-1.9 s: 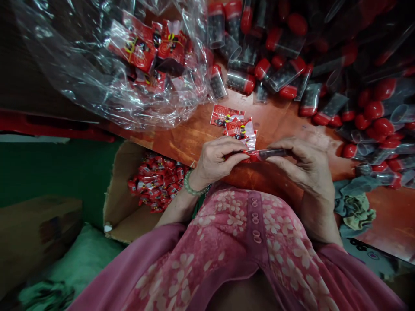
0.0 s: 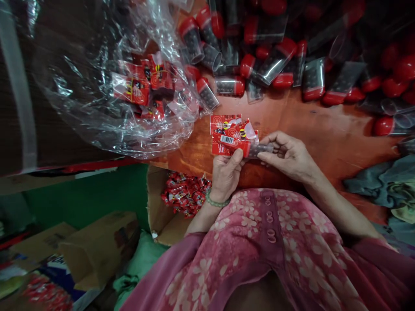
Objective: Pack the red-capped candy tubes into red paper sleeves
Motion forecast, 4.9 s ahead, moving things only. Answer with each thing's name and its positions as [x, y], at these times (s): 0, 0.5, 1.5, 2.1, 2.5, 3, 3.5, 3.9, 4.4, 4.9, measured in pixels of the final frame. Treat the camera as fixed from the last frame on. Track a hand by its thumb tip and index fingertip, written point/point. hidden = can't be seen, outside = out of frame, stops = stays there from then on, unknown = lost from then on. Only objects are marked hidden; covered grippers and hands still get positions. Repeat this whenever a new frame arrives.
red-capped candy tube: [257, 150] [249, 151] [248, 150] [244, 148] [242, 150] [195, 186] hidden hidden hidden hidden
red printed sleeve: [230, 145] [224, 143] [224, 144] [228, 140] [237, 149] [194, 186] hidden hidden hidden hidden
red printed sleeve: hidden hidden hidden hidden [224, 160] [224, 160] [230, 163] [227, 174] [238, 179] [243, 182]
left hand: [244, 149]/[247, 153] [233, 145]/[246, 146] [245, 147]/[251, 145] unknown
right hand: [256, 157]/[260, 149] [249, 159]/[254, 150] [243, 160]/[248, 151] [249, 158]/[248, 146] [247, 164]/[264, 154] [231, 189]/[235, 176] [236, 179]/[233, 170] [238, 181]/[233, 179] [242, 181]/[239, 181] [243, 179]/[252, 175]

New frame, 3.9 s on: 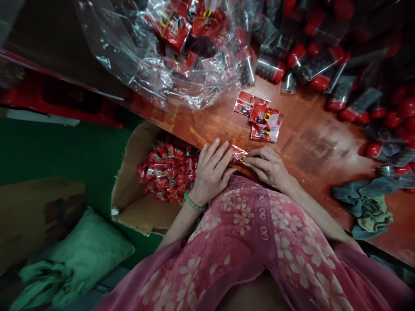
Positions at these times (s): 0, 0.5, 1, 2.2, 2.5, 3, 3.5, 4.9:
red printed sleeve: [238, 155] [252, 161] [260, 163] [267, 137] [263, 149] [264, 158] [263, 159] [270, 141]
red-capped candy tube: hidden hidden hidden [312, 119] [299, 142] [290, 158] [285, 157] [288, 147]
left hand: [235, 169]/[234, 152] [249, 163]/[250, 158] [259, 160]/[253, 167] [267, 144]/[261, 140] [267, 152]/[259, 148] [270, 161]/[263, 160] [276, 166]/[271, 166] [265, 159]/[262, 139]
right hand: [246, 166]/[240, 163] [257, 164]/[250, 164] [265, 158]/[268, 159] [312, 135]/[315, 114] [306, 149]/[300, 134] [302, 160]/[286, 151] [290, 158]/[279, 153] [292, 150]/[289, 139]

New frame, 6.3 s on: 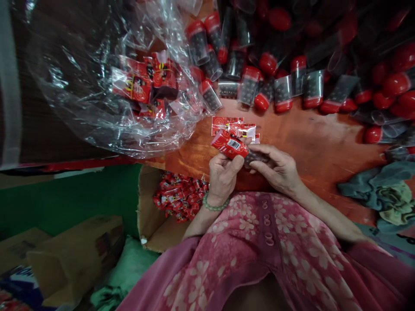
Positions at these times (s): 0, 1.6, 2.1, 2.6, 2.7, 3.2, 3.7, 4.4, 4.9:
red printed sleeve: [230, 145] [234, 175] hidden hidden hidden hidden hidden hidden hidden
red-capped candy tube: [250, 155] [233, 173] hidden hidden hidden hidden hidden hidden hidden
red-capped candy tube: [264, 97] [264, 97] [264, 97] [264, 97] [264, 97] [263, 94] [265, 115] [268, 142] [268, 143]
red printed sleeve: [243, 132] [243, 132] [240, 133] [247, 136] [249, 137] [248, 143] [248, 144] stops
left hand: [243, 154]/[245, 152] [238, 182]/[243, 176] unknown
right hand: [251, 165]/[247, 150] [237, 197]/[240, 182] [251, 151]/[247, 140] [256, 147]/[247, 146] [256, 149]/[248, 148] [265, 98]/[255, 88] unknown

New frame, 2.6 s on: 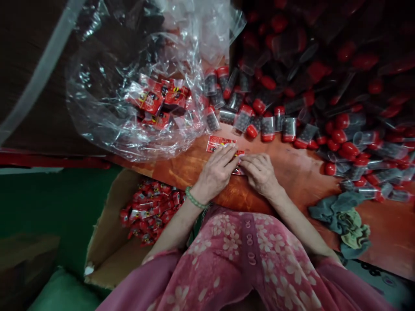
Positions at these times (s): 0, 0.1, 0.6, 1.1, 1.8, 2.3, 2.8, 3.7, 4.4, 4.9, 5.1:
red-capped candy tube: [254, 128] [254, 128] [253, 126] [254, 142] [255, 164] [255, 164] [255, 165] [255, 195] [262, 190] [258, 197] [257, 194]
red printed sleeve: [238, 156] [239, 157] [238, 162] [238, 163] [239, 166] [237, 166] [236, 172] [237, 193] [237, 194] [239, 199] [238, 198]
left hand: [235, 165]/[242, 158] [235, 166]/[242, 162] [240, 172]/[240, 169] [238, 169]/[236, 170] [240, 173]/[239, 167] [240, 174]/[238, 172] [233, 176]/[231, 176] [245, 197]/[240, 196] [246, 197]/[242, 197] [246, 200]/[244, 199] [245, 200]/[243, 201]
right hand: [244, 167]/[237, 165] [244, 168]/[238, 167] [255, 130]/[248, 121] unknown

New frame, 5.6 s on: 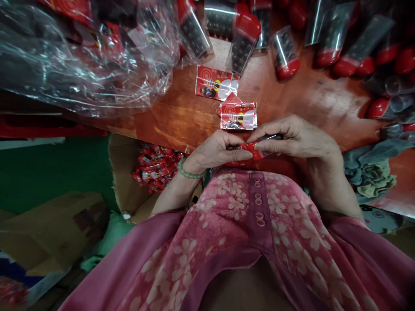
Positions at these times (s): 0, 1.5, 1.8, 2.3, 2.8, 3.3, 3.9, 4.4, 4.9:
red-capped candy tube: [265, 145] [256, 134] [254, 125] [242, 117] [240, 119] [239, 114] [233, 115] [230, 107] [229, 105]
red printed sleeve: [244, 152] [234, 122] [230, 109] [215, 88] [201, 98] [208, 83] [203, 92] [209, 87] [211, 93]
left hand: [259, 157]/[250, 160] [247, 133]/[240, 143] [243, 126]/[241, 131] [228, 104]/[231, 111] [233, 104]/[238, 109] [226, 101]/[236, 115] [225, 96]/[237, 101] [210, 95]/[237, 100] [209, 92]/[235, 98]
right hand: [255, 150]/[246, 149] [255, 124]/[251, 124] [253, 115]/[249, 114] [241, 132]/[244, 108] [236, 135]/[234, 114] [235, 130]/[237, 107] [233, 129]/[240, 91] [234, 125]/[242, 92] [230, 128]/[239, 98]

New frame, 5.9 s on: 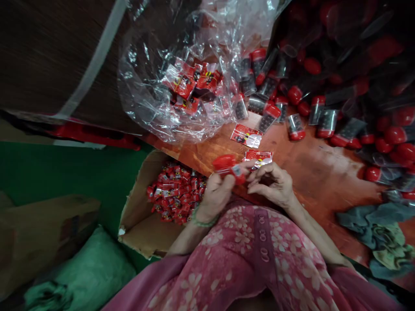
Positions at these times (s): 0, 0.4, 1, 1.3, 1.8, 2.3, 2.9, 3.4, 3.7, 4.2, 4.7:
red-capped candy tube: [295, 127] [295, 127] [295, 127] [295, 127] [301, 127] [284, 155] [299, 174] [283, 180] [285, 179] [296, 176] hidden
red printed sleeve: [259, 159] [257, 163] [266, 160] [262, 157] [261, 160] [262, 165] [261, 176] [259, 183] [258, 181] [267, 177] [273, 181]
left hand: [232, 174]/[246, 175] [173, 198]/[159, 182] [256, 172]/[265, 167] [258, 166]/[258, 166] [259, 166]/[260, 166] [260, 171]/[263, 170] [254, 177]/[255, 181] [258, 185]/[261, 182] [256, 178]/[255, 185] [255, 176]/[249, 175] [264, 189]/[263, 185]
right hand: [246, 192]/[257, 182] [261, 178]/[263, 152] [263, 176]/[259, 172] [291, 142]/[289, 136] [293, 130]/[295, 119] [283, 154]/[285, 141] [276, 180]/[284, 169] [264, 183]/[272, 172] [266, 178]/[273, 175] [281, 173]/[289, 175] unknown

